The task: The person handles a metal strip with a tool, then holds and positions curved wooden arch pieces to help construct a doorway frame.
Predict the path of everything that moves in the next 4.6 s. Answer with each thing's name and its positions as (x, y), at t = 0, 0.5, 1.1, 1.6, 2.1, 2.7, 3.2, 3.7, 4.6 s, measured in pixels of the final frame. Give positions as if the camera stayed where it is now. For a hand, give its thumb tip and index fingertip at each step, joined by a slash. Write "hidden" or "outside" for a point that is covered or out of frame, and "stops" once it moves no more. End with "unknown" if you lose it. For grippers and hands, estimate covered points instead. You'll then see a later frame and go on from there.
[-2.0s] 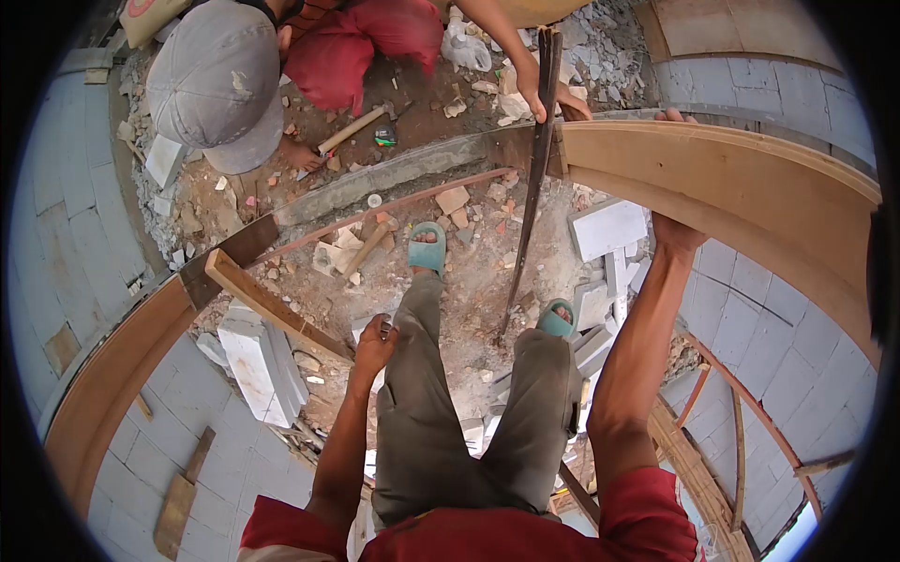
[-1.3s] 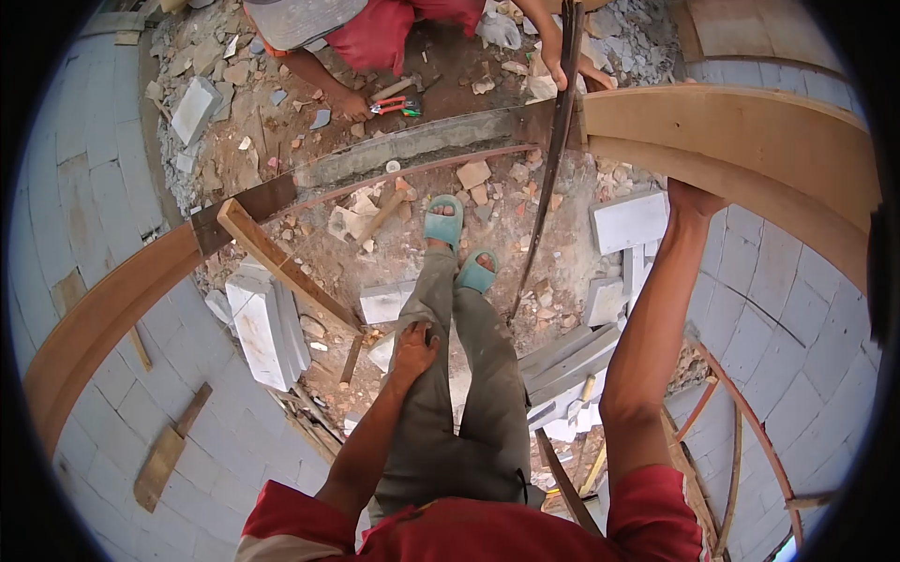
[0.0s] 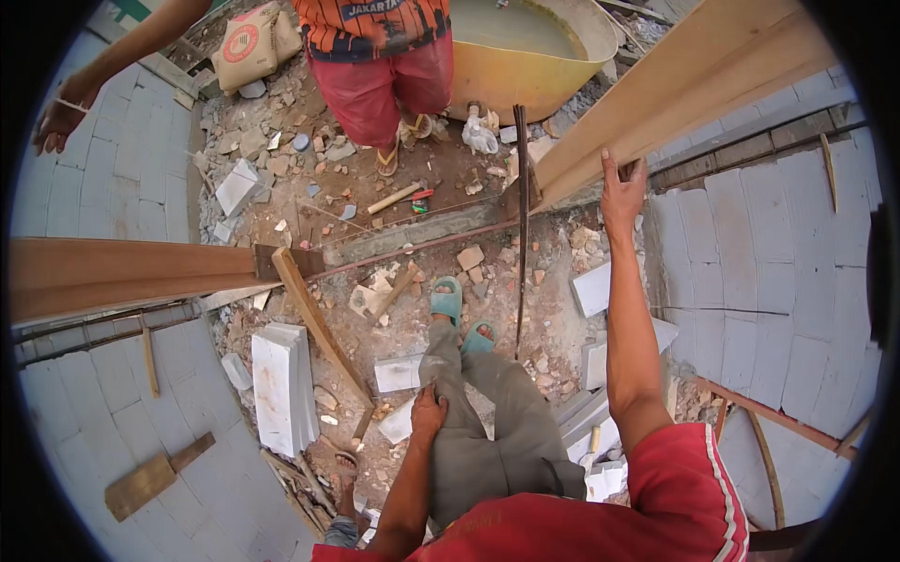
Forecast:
left hand: (443, 398)/(432, 384) (435, 399)/(423, 390) (405, 419)/(402, 413) (395, 422)/(398, 418) (399, 414)/(401, 412) (395, 413)/(390, 411) (402, 437)/(401, 430) (377, 395)/(377, 388) (380, 342)/(382, 343)
right hand: (610, 153)/(628, 143) (610, 158)/(630, 151) (593, 213)/(598, 207) (565, 301)/(563, 302) (610, 255)/(608, 250) (651, 183)/(667, 164) (658, 164)/(675, 142) (658, 199)/(665, 177) (789, 280)/(789, 259)

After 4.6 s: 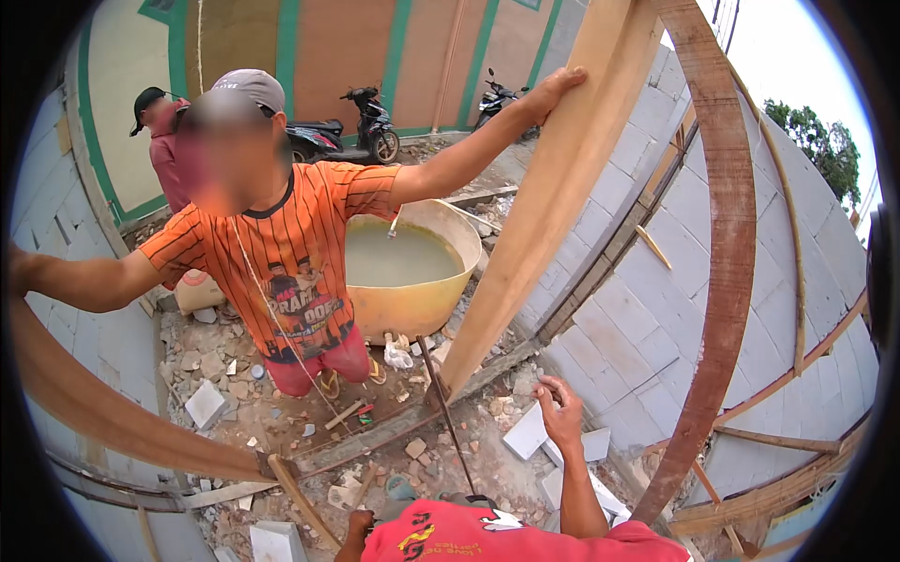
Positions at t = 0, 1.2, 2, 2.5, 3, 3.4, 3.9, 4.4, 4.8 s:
dark reddish-brown wooden plank: (733, 253) (733, 253) (676, 430) (675, 410) (679, 401) (682, 394) (683, 378) (683, 384) (686, 386)
left hand: (370, 509)/(371, 510) (370, 510)/(371, 512) outside outside outside outside outside outside outside
right hand: (542, 390)/(542, 381) (724, 460)/(746, 423) (666, 476)/(678, 434) stops

